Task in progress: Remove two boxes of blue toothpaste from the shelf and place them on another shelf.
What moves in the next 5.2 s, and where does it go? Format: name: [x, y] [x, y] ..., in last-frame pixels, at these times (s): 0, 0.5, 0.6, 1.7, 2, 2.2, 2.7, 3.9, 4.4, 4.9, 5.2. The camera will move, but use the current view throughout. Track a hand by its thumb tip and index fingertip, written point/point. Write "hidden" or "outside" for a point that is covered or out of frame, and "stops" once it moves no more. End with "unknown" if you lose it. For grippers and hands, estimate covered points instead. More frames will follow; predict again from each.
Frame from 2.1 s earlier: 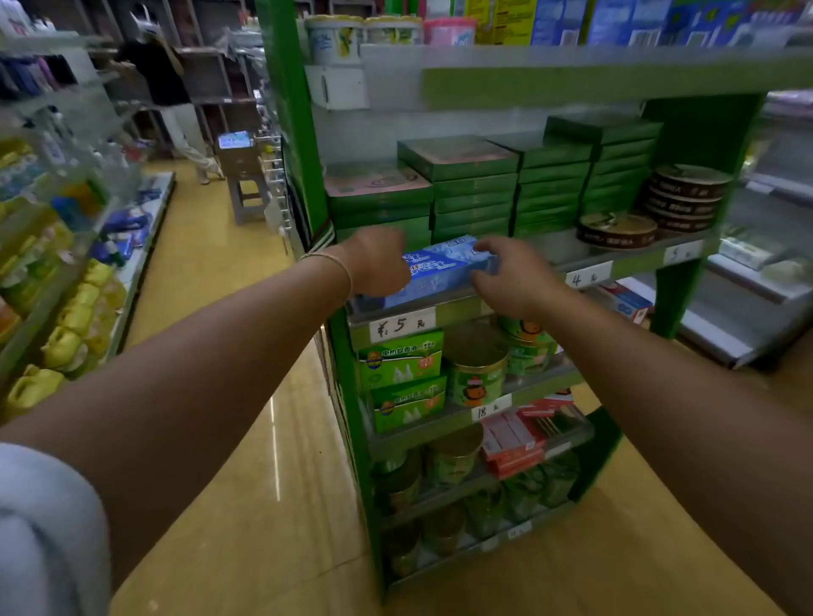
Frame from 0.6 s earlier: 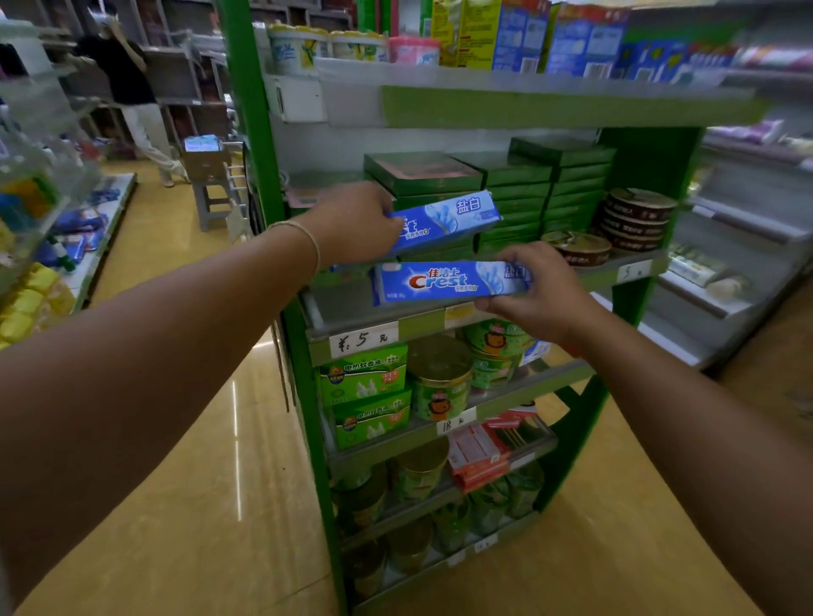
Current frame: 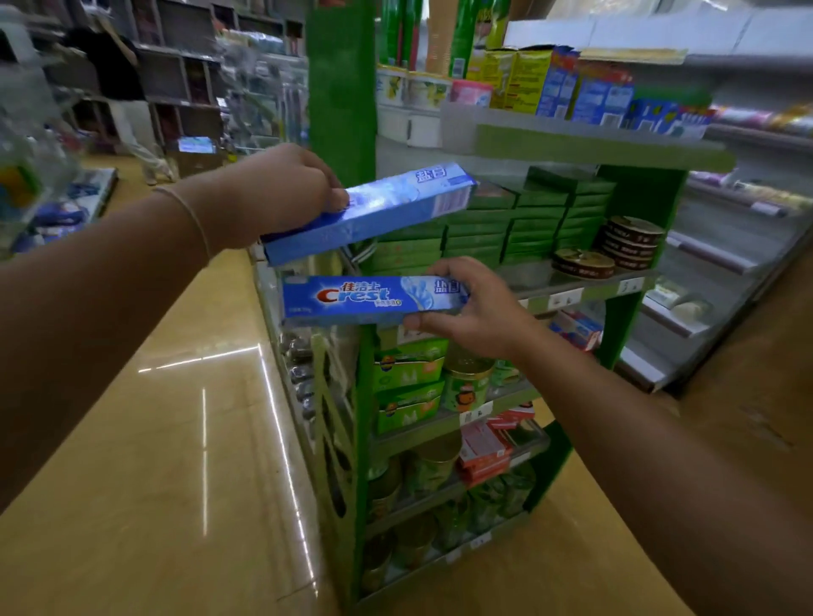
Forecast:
blue Crest toothpaste box: [368, 212] outside outside outside outside [20, 136] [24, 118] [69, 87] [85, 89] [87, 78] [107, 85]
blue Crest toothpaste box: [375, 297] [135, 314] [91, 308] [21, 167] [72, 140] [97, 137] [89, 126] [115, 90] [116, 92] [115, 78] [130, 82]
left hand: [345, 186]/[346, 193] outside outside outside [6, 154]/[15, 165] [29, 143]/[35, 150] [28, 123]/[33, 129] [72, 91]/[75, 94] [87, 92]/[90, 95] [88, 80]/[91, 83] [108, 87]/[110, 90]
right hand: [408, 320]/[424, 281] [173, 352]/[191, 339] [125, 357]/[151, 352] [12, 187]/[39, 218] [73, 158]/[85, 180] [96, 154]/[106, 173] [85, 137]/[97, 156] [111, 96]/[118, 108] [112, 96]/[119, 108] [108, 81]/[117, 93] [124, 85]/[131, 96]

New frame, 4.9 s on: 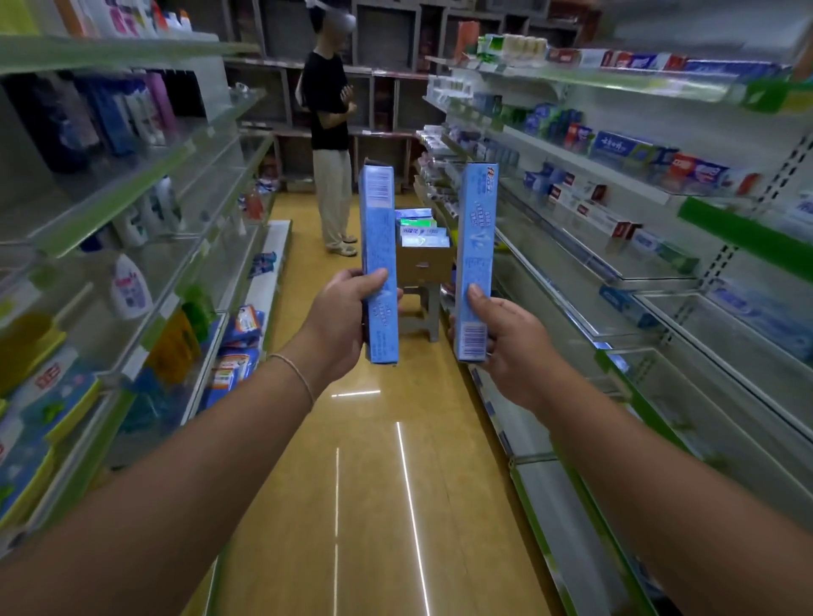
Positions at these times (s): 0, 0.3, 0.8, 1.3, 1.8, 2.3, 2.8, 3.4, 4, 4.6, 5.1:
blue Crest toothpaste box: [380, 263] [397, 237] [434, 174] [445, 158] [444, 134] [470, 142] [498, 136] [532, 128] [545, 116] [561, 117] [580, 119]
blue Crest toothpaste box: [476, 262] [466, 228] [481, 167] [481, 155] [472, 128] [495, 134] [525, 131] [549, 129] [555, 130] [563, 145] [565, 147]
left hand: [383, 274]/[385, 275] [400, 244]/[400, 247] [437, 176]/[436, 182] [450, 155]/[448, 165] [447, 133]/[446, 141] [471, 141]/[472, 148] [501, 135]/[500, 143] [532, 128]/[532, 135] [545, 120]/[543, 117] [553, 128]/[563, 112] [570, 127]/[584, 112]
right hand: [468, 289]/[459, 300] [459, 247]/[451, 262] [477, 178]/[470, 193] [477, 167]/[474, 175] [464, 134]/[466, 148] [488, 140]/[489, 152] [519, 139]/[520, 147] [540, 139]/[541, 144] [545, 142]/[558, 138] [561, 153]/[581, 137] [571, 156]/[580, 142]

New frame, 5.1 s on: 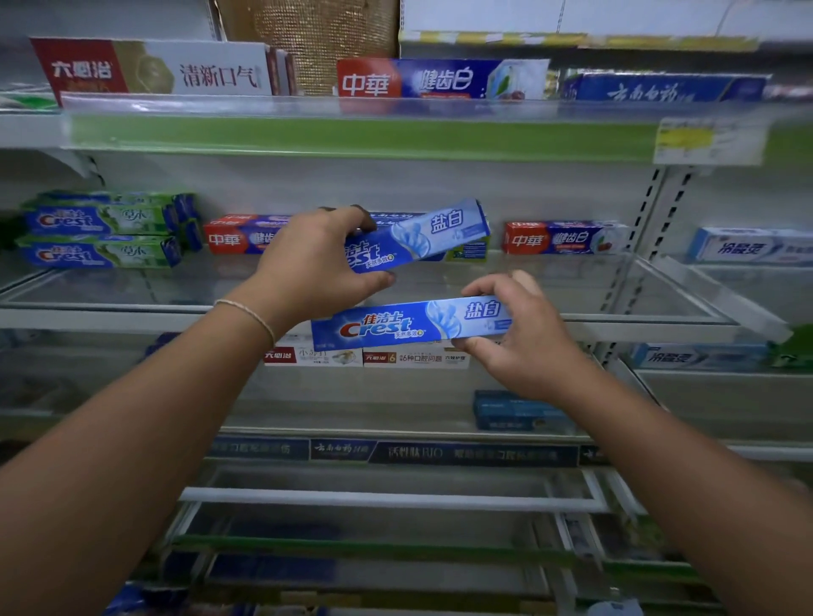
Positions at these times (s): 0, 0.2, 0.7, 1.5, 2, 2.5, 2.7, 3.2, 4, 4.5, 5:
blue Crest toothpaste box: [394, 244] [435, 247] [561, 261] [729, 245] [779, 262] outside outside outside outside outside outside
blue Crest toothpaste box: [412, 323] [442, 320] [557, 331] [706, 324] [748, 328] outside outside outside outside outside outside
left hand: [396, 276]/[372, 222] [442, 282]/[415, 223] [577, 295]/[535, 244] [735, 280]/[707, 225] [777, 292]/[763, 241] outside outside outside outside outside outside
right hand: [458, 339]/[462, 299] [487, 339]/[493, 295] [602, 354]/[617, 310] [761, 360]/[804, 318] [808, 367]/outside outside outside outside outside outside outside

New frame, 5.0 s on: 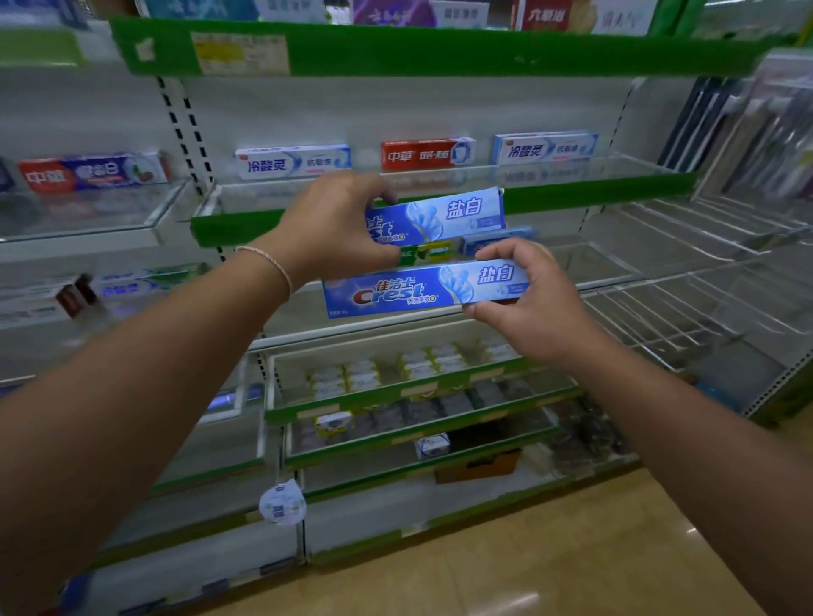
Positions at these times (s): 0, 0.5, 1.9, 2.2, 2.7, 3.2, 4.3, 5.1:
blue Crest toothpaste box: [413, 221] [462, 168] [429, 151] [457, 153] [516, 235] [476, 254] [487, 259] [502, 263]
blue Crest toothpaste box: [426, 288] [499, 300] [457, 230] [497, 249] [543, 276] [525, 272] [503, 233] [508, 227]
left hand: [395, 248]/[393, 206] [485, 187]/[468, 191] [421, 120]/[416, 136] [463, 105]/[465, 118] [554, 231]/[525, 216] [505, 255]/[486, 241] [512, 262]/[496, 245] [528, 265]/[512, 247]
right hand: [465, 306]/[477, 260] [527, 315]/[535, 269] [483, 249]/[492, 209] [516, 261]/[522, 224] [558, 285]/[560, 253] [541, 280]/[541, 259] [518, 225]/[520, 227] [528, 226]/[537, 232]

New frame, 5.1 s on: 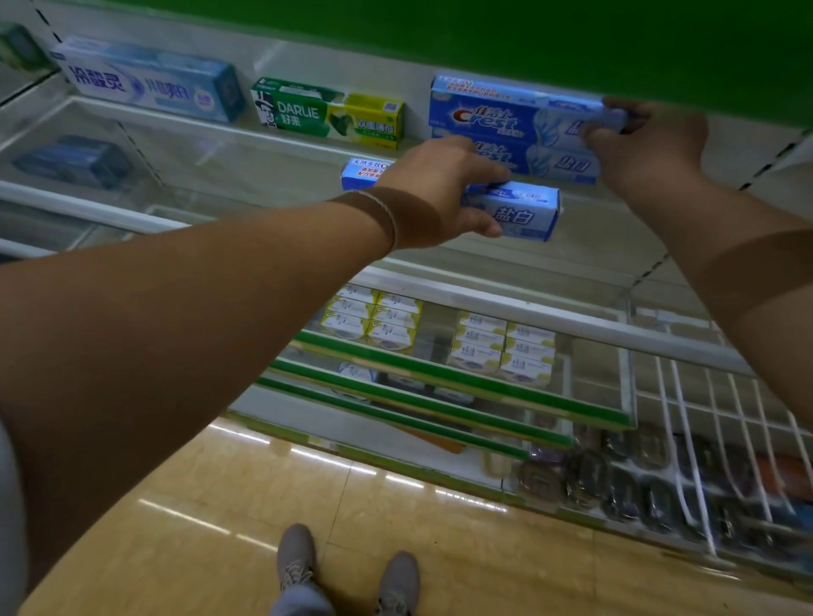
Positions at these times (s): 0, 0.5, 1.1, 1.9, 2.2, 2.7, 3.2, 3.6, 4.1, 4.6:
blue Crest toothpaste box: [451, 198] [488, 184] [506, 172] [510, 166] [511, 167] [512, 168] [518, 170] [513, 168] [502, 168] [432, 171]
left hand: [499, 225]/[502, 170] [531, 221]/[532, 168] [457, 163]/[430, 138] [463, 155]/[460, 115] [462, 151]/[458, 118] [449, 144]/[428, 108] [450, 145]/[449, 130] [438, 159]/[436, 146] [429, 152]/[428, 138] [188, 159]/[211, 161]
right hand: [593, 131]/[603, 153] [547, 219]/[563, 176] [568, 179]/[617, 159] [575, 189]/[570, 163] [571, 179]/[569, 158] [580, 182]/[601, 148] [567, 196]/[575, 169] [565, 197]/[575, 161] [577, 191]/[596, 153] [261, 155]/[292, 133]

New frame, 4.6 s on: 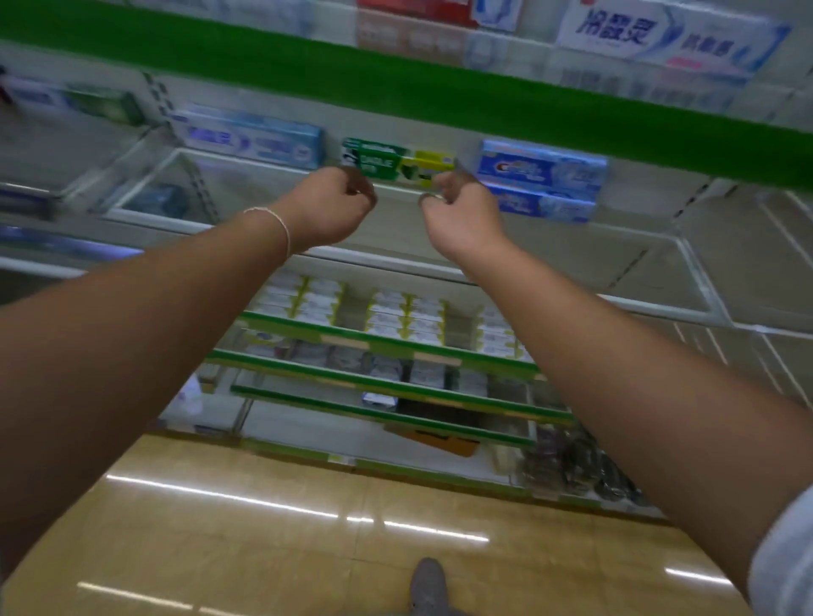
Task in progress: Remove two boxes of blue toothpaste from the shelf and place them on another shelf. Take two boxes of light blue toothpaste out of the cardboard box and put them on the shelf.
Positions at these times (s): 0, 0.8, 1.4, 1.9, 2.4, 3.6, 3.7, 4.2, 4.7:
left hand: [372, 197]/[374, 199] outside outside outside outside outside outside outside outside
right hand: [423, 195]/[430, 181] outside outside outside outside outside outside outside outside

